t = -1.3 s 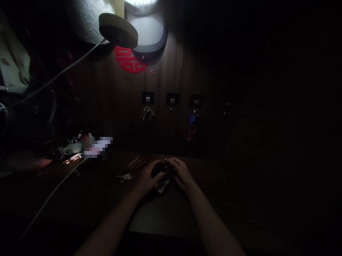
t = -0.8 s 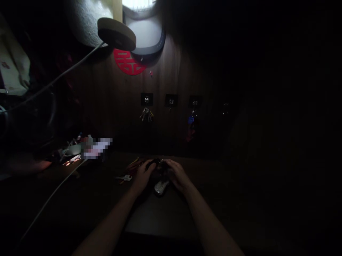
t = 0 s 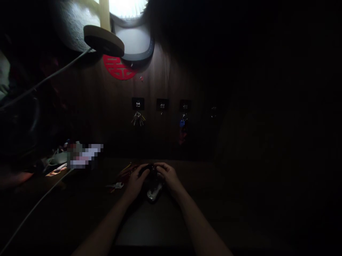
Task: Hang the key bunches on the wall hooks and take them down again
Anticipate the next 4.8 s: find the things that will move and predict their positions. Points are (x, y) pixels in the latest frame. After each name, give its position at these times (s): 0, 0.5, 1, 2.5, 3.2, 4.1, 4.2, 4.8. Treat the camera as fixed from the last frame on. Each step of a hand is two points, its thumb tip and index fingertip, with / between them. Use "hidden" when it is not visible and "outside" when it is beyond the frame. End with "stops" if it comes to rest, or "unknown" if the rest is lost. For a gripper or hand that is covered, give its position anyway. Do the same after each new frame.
dark key bunch with black fob: (152, 173) (157, 174) (176, 162) (211, 123) stops
black-headed key on ring: (142, 180) (142, 180) (142, 180) (142, 180) (142, 180) (142, 175) (142, 175) (149, 176)
left hand: (148, 169)/(150, 165) (151, 172)/(153, 167) (149, 172)/(151, 165) (149, 173)/(150, 169) (135, 171)/(140, 165) (138, 167)/(138, 169) (139, 166)/(139, 168) (147, 170)/(147, 168)
right hand: (156, 167)/(155, 166) (159, 166)/(159, 169) (175, 155)/(175, 155) (208, 133)/(218, 128) (172, 165)/(171, 160) (154, 180)/(151, 180) (154, 179)/(151, 178) (159, 171)/(156, 171)

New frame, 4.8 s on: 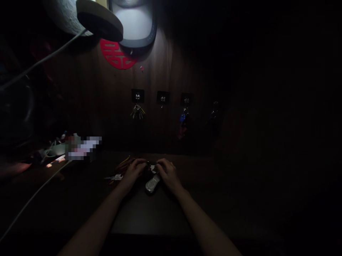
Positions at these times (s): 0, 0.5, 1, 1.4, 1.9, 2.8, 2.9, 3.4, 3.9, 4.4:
black-headed key on ring: (148, 169) (151, 170) (160, 164) (197, 146) (218, 118) (211, 126) stops
left hand: (146, 163)/(146, 162) (151, 167)/(152, 168) (149, 164)/(151, 167) (146, 164)/(148, 166) (147, 166)/(149, 168) (147, 166)/(149, 168) (147, 165)/(149, 168) (146, 167)/(148, 168) (148, 169)/(151, 168) (150, 171)/(153, 170)
right hand: (157, 164)/(155, 165) (156, 164)/(154, 165) (160, 160)/(159, 160) (197, 142)/(197, 144) (219, 115)/(219, 116) (208, 132)/(213, 129) (206, 137)/(210, 133) (177, 160)/(176, 156) (164, 171)/(161, 172) (162, 175)/(161, 175)

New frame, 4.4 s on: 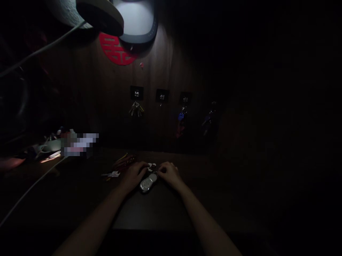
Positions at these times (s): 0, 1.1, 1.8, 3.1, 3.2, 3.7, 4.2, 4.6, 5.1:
silver-white key fob with round tags: (149, 180) (152, 182) (169, 161) (207, 124) stops
key on yellow cord loop: (121, 159) (121, 159) (121, 159) (121, 159) (121, 159) (121, 159) (121, 159) (121, 159) (140, 159)
silver key on red cord: (112, 174) (112, 174) (112, 174) (112, 174) (112, 174) (112, 174) (112, 174) (112, 174) (121, 172)
red-brown beaded cord keychain: (127, 163) (127, 163) (127, 163) (127, 163) (127, 163) (127, 163) (127, 163) (137, 165) (148, 168)
left hand: (147, 168)/(150, 167) (150, 162)/(152, 165) (147, 165)/(149, 167) (147, 167)/(149, 168) (147, 168)/(149, 168) (146, 167)/(148, 168) (143, 167)/(148, 166) (134, 164)/(136, 158) (144, 169)/(149, 164)
right hand: (159, 172)/(158, 173) (158, 162)/(155, 164) (177, 152)/(174, 155) (215, 113)/(215, 114) (214, 114)/(215, 115) (212, 130)/(213, 127) (182, 150)/(183, 148) (166, 159)/(164, 157) (157, 169)/(152, 160)

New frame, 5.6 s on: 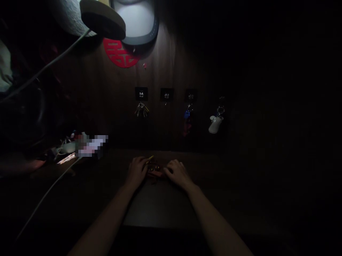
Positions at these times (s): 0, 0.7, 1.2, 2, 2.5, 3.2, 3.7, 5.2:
key on dark brown cord: hidden hidden (136, 166) (141, 150) (166, 116) stops
silver key on red cord: (136, 173) (149, 176) stops
red-brown beaded cord keychain: (156, 171) (152, 171) (165, 172) stops
small metal clip keychain: hidden (152, 159) (167, 160) stops
left hand: (146, 165)/(150, 160) (138, 165)/(137, 161) (138, 164)/(135, 160) (145, 143)/(144, 142) (166, 111)/(163, 110) (166, 111)/(162, 112) (160, 128)/(157, 127) (132, 170)/(134, 165)
right hand: (164, 168)/(165, 172) (158, 169)/(158, 167) (172, 163)/(171, 165) (171, 162)/(169, 164) (172, 163)/(169, 163) (172, 163)/(170, 164) (172, 163)/(170, 164) (165, 169)/(164, 168)

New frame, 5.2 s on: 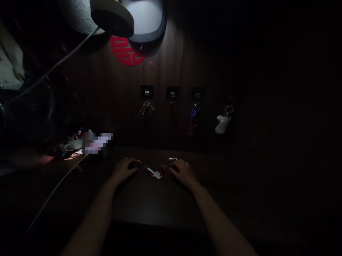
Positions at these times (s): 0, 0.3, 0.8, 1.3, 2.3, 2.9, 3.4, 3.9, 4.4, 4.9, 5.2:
key on yellow cord loop: hidden (159, 172) (146, 162) (154, 161) (166, 155) (170, 113) (172, 108) (171, 111) stops
silver key on red cord: (154, 173) (154, 173) (154, 173) (154, 173) (154, 173) (154, 173) (154, 173) (154, 173) (154, 173) (162, 171) (165, 170)
red-brown beaded cord keychain: (167, 169) (167, 169) hidden hidden hidden hidden hidden hidden (176, 167) (178, 168) (174, 170)
left hand: (137, 168)/(138, 163) (137, 162)/(138, 163) (142, 155)/(143, 157) (149, 158)/(151, 160) (166, 155)/(166, 158) (174, 112)/(172, 117) (175, 106)/(175, 109) (174, 114)/(173, 118) (163, 143)/(162, 143) (166, 174)/(171, 167) (165, 176)/(167, 163)
right hand: (169, 168)/(169, 167) (175, 164)/(173, 165) (168, 162)/(165, 162) (159, 165)/(158, 166) (171, 156)/(168, 154) (177, 155)/(173, 155) (175, 157)/(171, 158) (175, 158)/(172, 158) (178, 155)/(175, 157) (184, 156)/(180, 154) (175, 161)/(173, 159)

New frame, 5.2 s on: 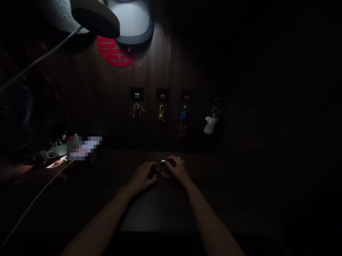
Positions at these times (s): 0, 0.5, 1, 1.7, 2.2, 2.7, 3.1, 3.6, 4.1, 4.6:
silver key on red cord: (155, 173) (151, 174) (147, 168) (138, 170) (145, 171) (145, 171) (147, 168) (148, 157) (158, 118) (161, 112)
red-brown beaded cord keychain: (165, 172) (165, 171) (169, 171) (170, 170) (155, 166) stops
left hand: (156, 179)/(159, 166) (153, 177)/(150, 172) (145, 162)/(144, 164) (134, 160)/(135, 160) (137, 162)/(139, 160) (143, 162)/(144, 164) (145, 162)/(145, 164) (141, 159)/(143, 160) stops
right hand: (166, 162)/(165, 161) (169, 161)/(168, 163) (176, 155)/(176, 158) (182, 161)/(179, 162) (182, 159)/(181, 155) (169, 161)/(165, 159) (150, 169)/(148, 168) (150, 148)/(148, 150) (159, 110)/(158, 111) (161, 101)/(161, 103)

